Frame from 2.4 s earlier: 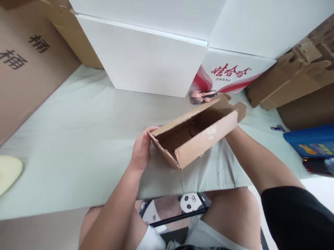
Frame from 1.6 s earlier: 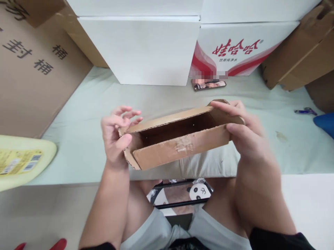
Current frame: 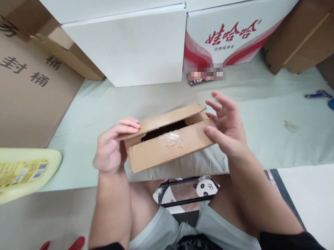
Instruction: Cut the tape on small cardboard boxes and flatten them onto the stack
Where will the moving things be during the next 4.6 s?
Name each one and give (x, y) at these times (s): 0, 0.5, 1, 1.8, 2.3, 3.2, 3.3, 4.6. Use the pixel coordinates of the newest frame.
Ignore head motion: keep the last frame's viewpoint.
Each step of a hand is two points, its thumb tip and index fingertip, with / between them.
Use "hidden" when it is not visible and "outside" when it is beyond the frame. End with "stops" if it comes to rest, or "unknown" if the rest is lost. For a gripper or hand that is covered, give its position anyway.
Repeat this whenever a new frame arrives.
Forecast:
small taped cardboard box: (168, 138) (172, 132) (132, 84) (197, 120) (198, 123) (191, 118) (191, 117) (189, 116)
white utility knife: hidden (210, 142) (205, 118) (225, 106) (290, 113) (232, 140) (231, 142) (224, 143)
left hand: (118, 141)/(136, 134) (153, 165)/(148, 139) (122, 119)/(139, 115) (191, 178)/(198, 148) (204, 165)/(206, 147) (196, 162)/(205, 148) (196, 162)/(205, 148) (196, 161)/(206, 145)
right hand: (203, 129)/(202, 107) (222, 112)/(209, 109) (204, 125)/(205, 109) (226, 103)/(223, 101) (296, 100)/(273, 103) (207, 126)/(211, 127) (208, 129)/(211, 129) (207, 133)/(207, 129)

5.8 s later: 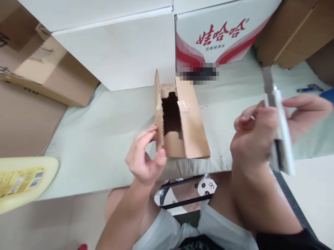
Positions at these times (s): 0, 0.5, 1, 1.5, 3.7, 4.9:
small taped cardboard box: (180, 118) (169, 116) (162, 115) (165, 115) (153, 137) outside
white utility knife: (278, 125) (199, 127) hidden hidden hidden (192, 127)
right hand: (255, 111)/(269, 108) (199, 125)/(192, 114) (198, 129)/(187, 106) (187, 135)/(189, 109) (192, 119)/(194, 106) (333, 87)/outside

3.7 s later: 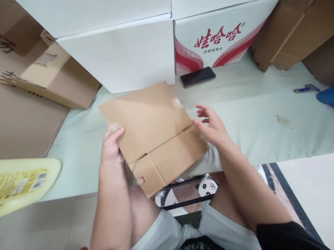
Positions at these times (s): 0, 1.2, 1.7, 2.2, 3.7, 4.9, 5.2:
small taped cardboard box: (154, 138) outside (327, 23) outside (301, 43) stops
small cardboard box with torn flap: (57, 75) (57, 75) (57, 75) (57, 75) (125, 135) (149, 123) (150, 135)
left hand: (126, 126)/(123, 124) (111, 127)/(119, 129) (111, 125)/(121, 128) (111, 125)/(120, 127) (44, 141)/(52, 137) (116, 120)/(91, 102) (128, 123)/(115, 104)
right hand: (192, 119)/(194, 107) (330, 87)/(332, 79) (316, 69)/(329, 57) (281, 32)/(311, 17) (132, 164)/(115, 170) (163, 143)/(156, 135) (179, 142)/(163, 138)

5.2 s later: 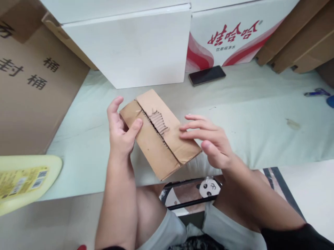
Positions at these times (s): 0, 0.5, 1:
small cardboard box with torn flap: (159, 133) (169, 126) (235, 116)
right hand: (201, 142)/(181, 137) (200, 133)/(181, 116) (221, 133)/(199, 119)

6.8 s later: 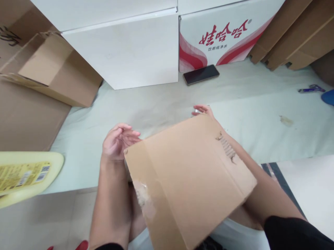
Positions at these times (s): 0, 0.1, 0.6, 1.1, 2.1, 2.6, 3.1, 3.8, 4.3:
small cardboard box with torn flap: (188, 181) (184, 181) (178, 154) (162, 131) outside (328, 13) (295, 49) stops
small taped cardboard box: (57, 71) (57, 71) (57, 71) (57, 71) (57, 71) (57, 71) (57, 71) (56, 77) (94, 105)
left hand: (122, 123)/(128, 128) (131, 128)/(142, 129) unknown
right hand: (191, 119)/(187, 106) (190, 124)/(186, 118) (199, 113)/(199, 118) (211, 109)/(192, 115) outside (313, 36)/(332, 30) (269, 40)/(275, 45) (35, 98)/(43, 100) (88, 135)/(82, 135)

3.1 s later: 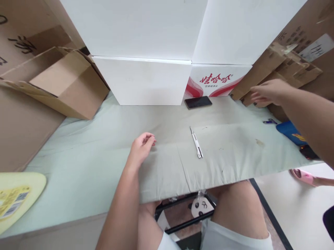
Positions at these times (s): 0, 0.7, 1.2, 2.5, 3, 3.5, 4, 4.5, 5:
small taped cardboard box: (65, 85) (65, 88) (107, 121) (163, 160) (141, 120) (165, 135) (168, 135) (179, 140) (188, 144)
white utility knife: (196, 142) (196, 142) (196, 142) (196, 142) (196, 142) (196, 142) (195, 141) (221, 118) (232, 154)
left hand: (156, 137)/(154, 138) (124, 142)/(127, 145) (54, 154)/(61, 155) (140, 141)/(145, 133) (119, 134)/(134, 138) (157, 143)/(153, 133) (170, 156)/(176, 141) (183, 162)/(188, 146) (197, 170)/(202, 151)
right hand: (248, 90)/(251, 93) (54, 109)/(54, 110) (124, 151)/(113, 152) (200, 165)/(182, 158) (191, 167)/(181, 139) (198, 161)/(187, 149) (196, 145)/(196, 138) (219, 129)/(218, 122) (225, 149)/(209, 140)

